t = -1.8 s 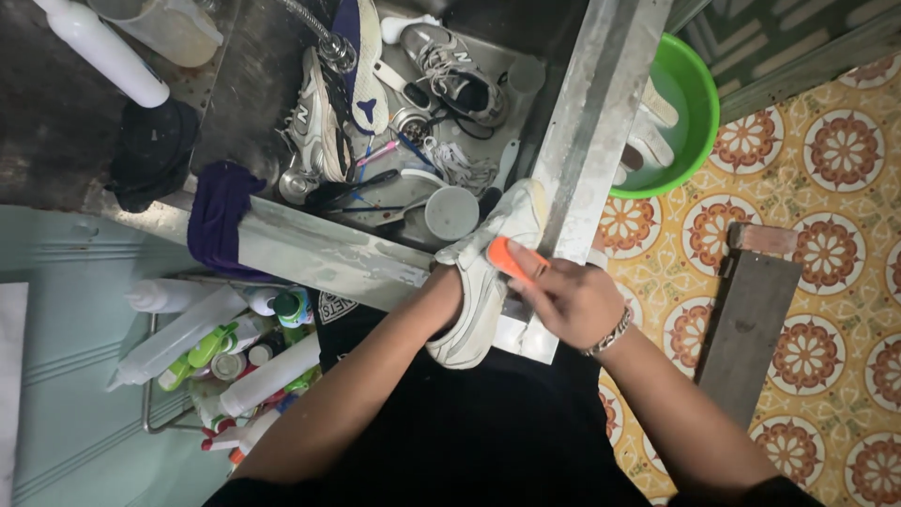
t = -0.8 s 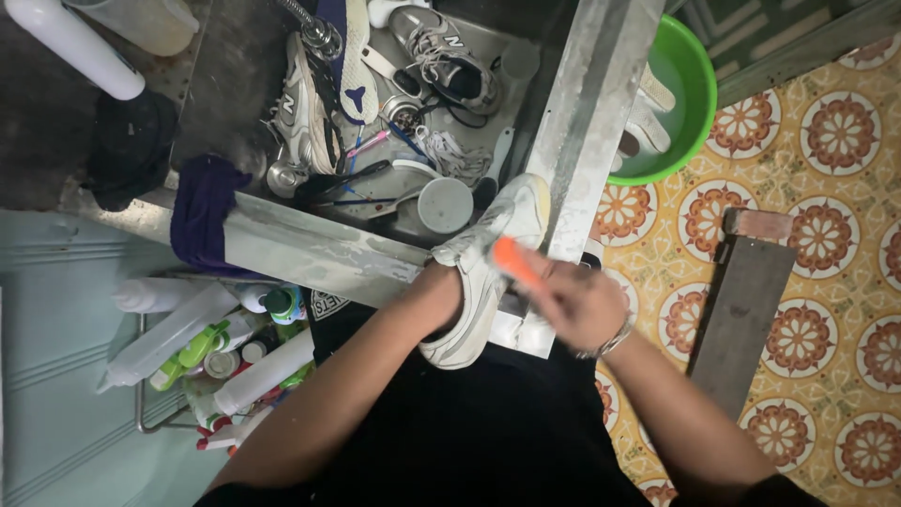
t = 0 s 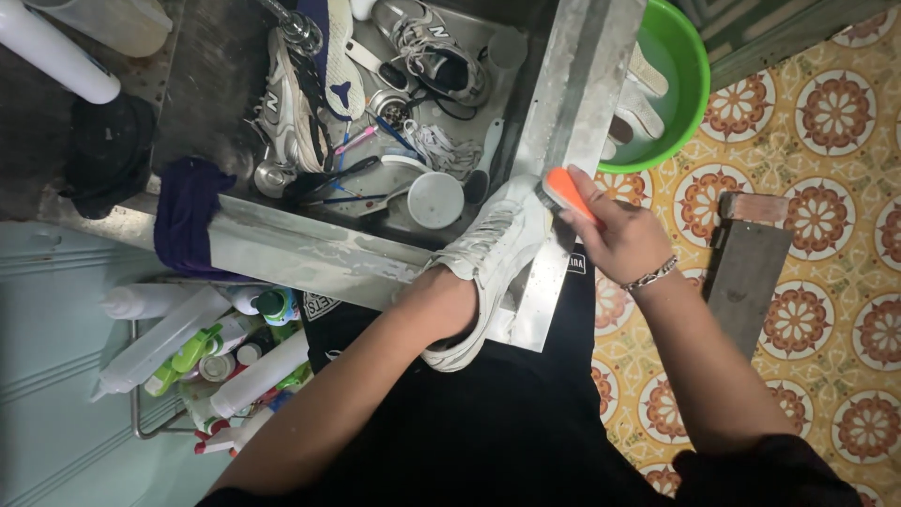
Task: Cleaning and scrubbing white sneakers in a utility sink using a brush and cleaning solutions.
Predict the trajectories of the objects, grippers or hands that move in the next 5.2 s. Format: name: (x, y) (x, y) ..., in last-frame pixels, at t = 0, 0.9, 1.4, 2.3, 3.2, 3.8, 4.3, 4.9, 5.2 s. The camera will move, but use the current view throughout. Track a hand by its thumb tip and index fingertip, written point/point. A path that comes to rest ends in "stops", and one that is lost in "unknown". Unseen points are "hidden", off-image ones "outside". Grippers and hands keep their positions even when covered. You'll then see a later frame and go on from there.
white sneaker: (493, 265) (475, 254) (468, 247) (467, 244) (468, 247) (473, 247) (482, 241) stops
orange scrub brush: (570, 197) (521, 245) (499, 261) (488, 281) (485, 276) (491, 276) (474, 292) (457, 283) (453, 285)
left hand: (486, 280)/(494, 256) (480, 255)/(493, 223) (461, 224)/(475, 234) (454, 212)/(477, 225) (451, 217)/(478, 227) (450, 216)/(487, 226) (459, 210)/(493, 211) (475, 229)/(487, 208) (465, 218)/(489, 214)
right hand: (565, 226)/(572, 181) (518, 275)/(518, 231) (516, 271)/(522, 229) (512, 289)/(503, 246) (504, 286)/(498, 245) (509, 290)/(496, 252) (502, 306)/(467, 284) (491, 293)/(464, 255) (498, 282)/(476, 254)

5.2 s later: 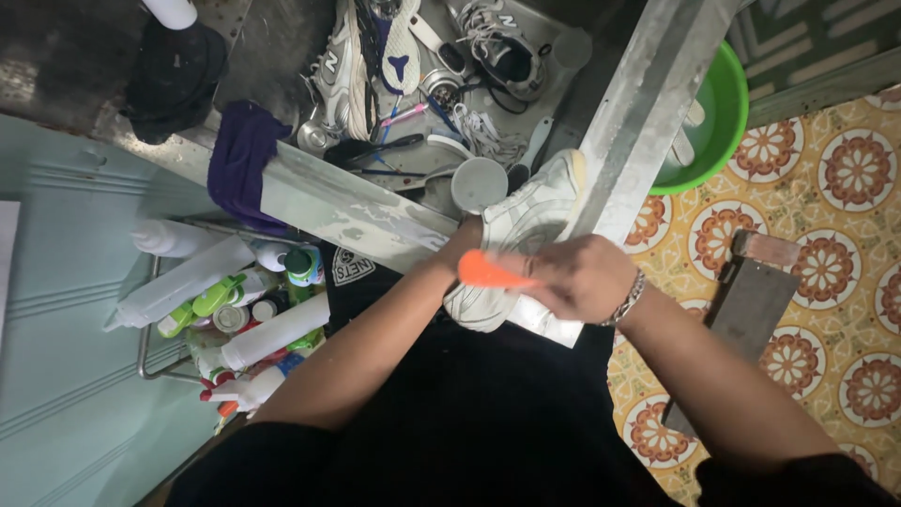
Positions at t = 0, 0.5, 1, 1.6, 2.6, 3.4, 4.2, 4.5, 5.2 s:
white sneaker: (517, 232) (491, 230) (446, 216) (447, 218) (504, 247) (514, 241) (498, 254) (496, 245) (491, 242)
orange scrub brush: (493, 272) (556, 182) (547, 171) (535, 157) (539, 227) (503, 264) (544, 239) (514, 272) (529, 259)
left hand: (503, 211)/(526, 212) (496, 226)/(501, 221) (438, 212)/(446, 189) (442, 209)/(453, 188) (500, 244)/(510, 225) (502, 251)/(512, 238) (490, 221)/(508, 222) (487, 239)/(499, 234) (503, 276)/(512, 260)
right hand: (538, 276)/(522, 245) (558, 226)/(557, 207) (480, 194)/(478, 176) (547, 185)/(547, 133) (543, 248)/(538, 207) (512, 294)/(505, 276) (550, 262)/(551, 243) (516, 295)/(513, 250) (543, 276)/(542, 260)

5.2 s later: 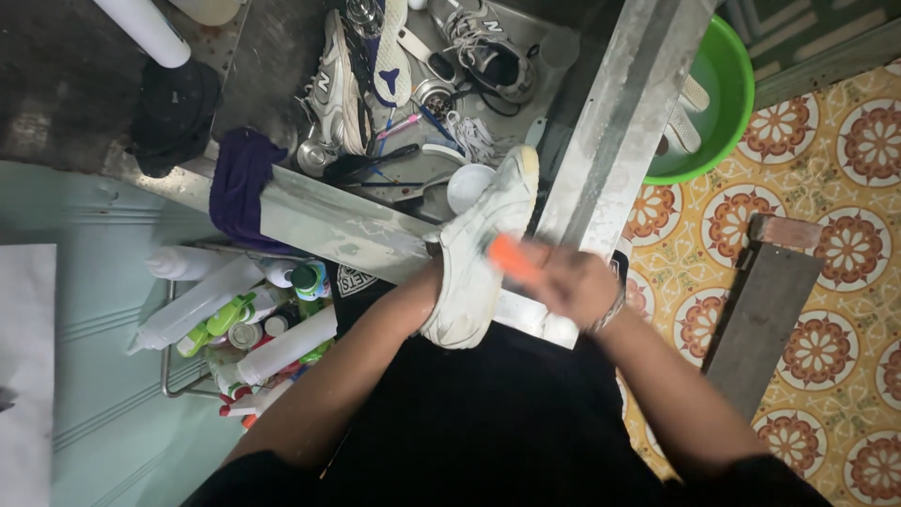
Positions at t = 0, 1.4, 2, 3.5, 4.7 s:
white sneaker: (480, 246) (454, 204) (455, 203) (463, 204) (483, 209)
orange scrub brush: (517, 262) (517, 271) (531, 269) (558, 271) (544, 236)
left hand: (492, 280)/(502, 262) (500, 232)/(469, 193) (501, 230)/(477, 196) (502, 221)/(479, 189) (524, 261)/(510, 233)
right hand: (532, 278)/(530, 263) (522, 295)/(519, 253) (532, 292)/(529, 251) (558, 284)/(560, 244) (542, 255)/(546, 215)

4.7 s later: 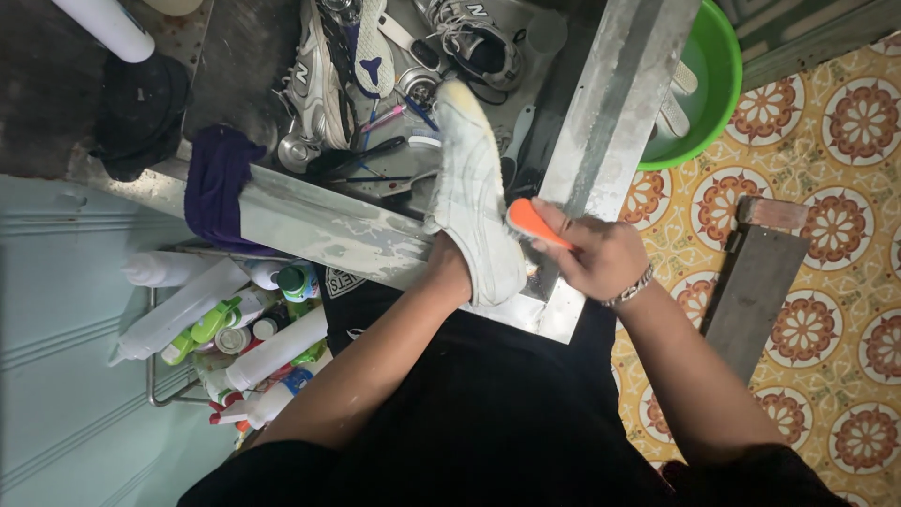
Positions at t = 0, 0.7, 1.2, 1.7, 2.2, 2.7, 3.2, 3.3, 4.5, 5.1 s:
white sneaker: (473, 200) (496, 216) (499, 212) (503, 218) (502, 229) (511, 223) (462, 215) (428, 197) (438, 191) (448, 192)
orange scrub brush: (536, 225) (521, 279) (540, 241) (494, 293) (532, 215) (497, 280) (545, 188) (539, 172) (514, 192) (533, 203)
left hand: (517, 252)/(502, 223) (517, 250)/(521, 215) (516, 251)/(522, 234) (520, 252)/(528, 241) (511, 258)/(517, 234) (501, 255)/(502, 219) (477, 239)/(478, 210) (464, 221)/(462, 194) (437, 180)/(451, 159) (458, 183)/(475, 174)
right hand: (535, 246)/(537, 203) (540, 295)/(520, 261) (548, 263)/(538, 222) (512, 314)/(490, 279) (535, 245)/(526, 214) (515, 299)/(498, 260) (551, 221)/(547, 173) (541, 197)/(544, 145) (524, 226)/(528, 160) (528, 235)/(528, 189)

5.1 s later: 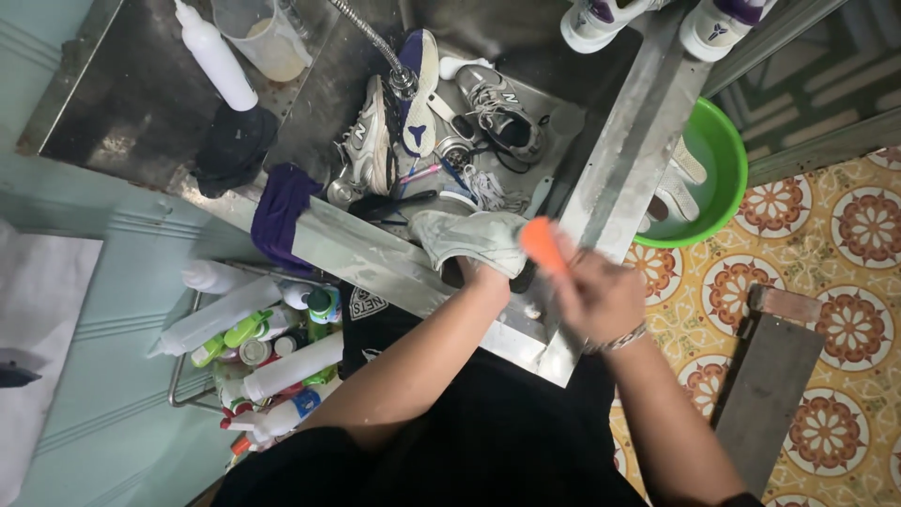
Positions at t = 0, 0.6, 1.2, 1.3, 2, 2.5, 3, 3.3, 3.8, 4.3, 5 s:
white sneaker: (472, 239) (477, 248) (478, 258) (482, 255) (478, 253) (471, 267) (481, 261) (487, 254) (483, 250) (483, 259) (478, 261)
orange scrub brush: (545, 249) (548, 239) (520, 248) (473, 293) (482, 290) (504, 268) (508, 272) (504, 279) (517, 275) (569, 244) (577, 246)
left hand: (482, 233)/(497, 227) (496, 226)/(511, 231) (502, 228)/(504, 235) (497, 228)/(505, 236) (477, 248)/(488, 264) (466, 239)/(504, 237) (462, 241)/(504, 231) (480, 244)/(509, 246) (474, 249)/(503, 258) (460, 255)/(502, 235) (462, 264)/(497, 238)
right hand: (539, 278)/(542, 237) (549, 262)/(555, 219) (525, 270)/(526, 227) (504, 302)/(497, 282) (496, 308)/(483, 276) (516, 278)/(514, 244) (517, 301)/(518, 294) (511, 308)/(504, 266) (529, 283)/(527, 261) (557, 280)/(558, 266) (556, 281)/(570, 237)

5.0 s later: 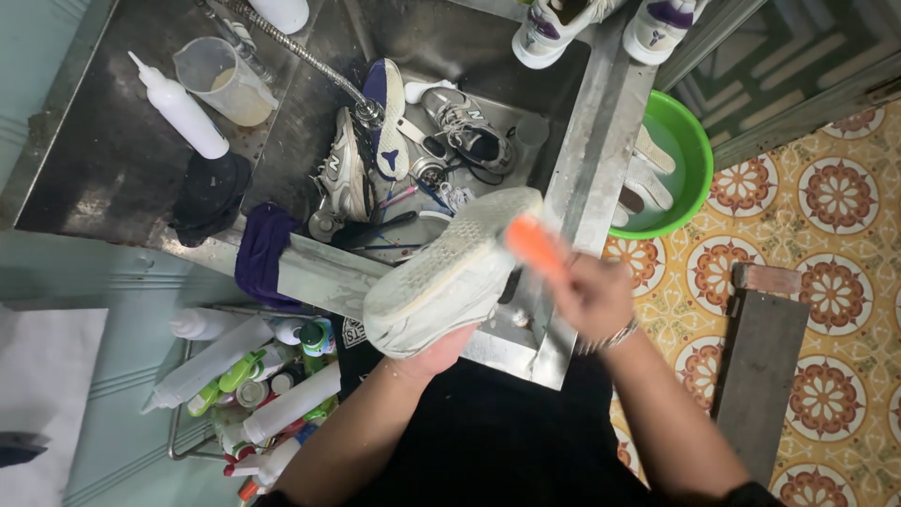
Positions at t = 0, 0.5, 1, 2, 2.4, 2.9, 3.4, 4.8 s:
white sneaker: (450, 273) (451, 268) (442, 268) (416, 267) (411, 279) (341, 260) (357, 274) (297, 286)
orange scrub brush: (536, 248) (468, 308) (510, 238) (458, 279) (438, 230) (351, 163) stops
left hand: (435, 278)/(467, 249) (444, 279)/(469, 249) (470, 291)/(477, 254) (437, 280)/(442, 246) (414, 278)/(416, 250) (358, 303)/(353, 269) (367, 323)/(368, 314) (269, 326)/(277, 318)
right hand: (528, 283)/(533, 240) (507, 297)/(502, 258) (512, 283)/(507, 257) (481, 298)/(476, 265) (465, 263)/(459, 229) (460, 190)/(466, 175) (443, 224)/(459, 216) (434, 266)/(438, 265)

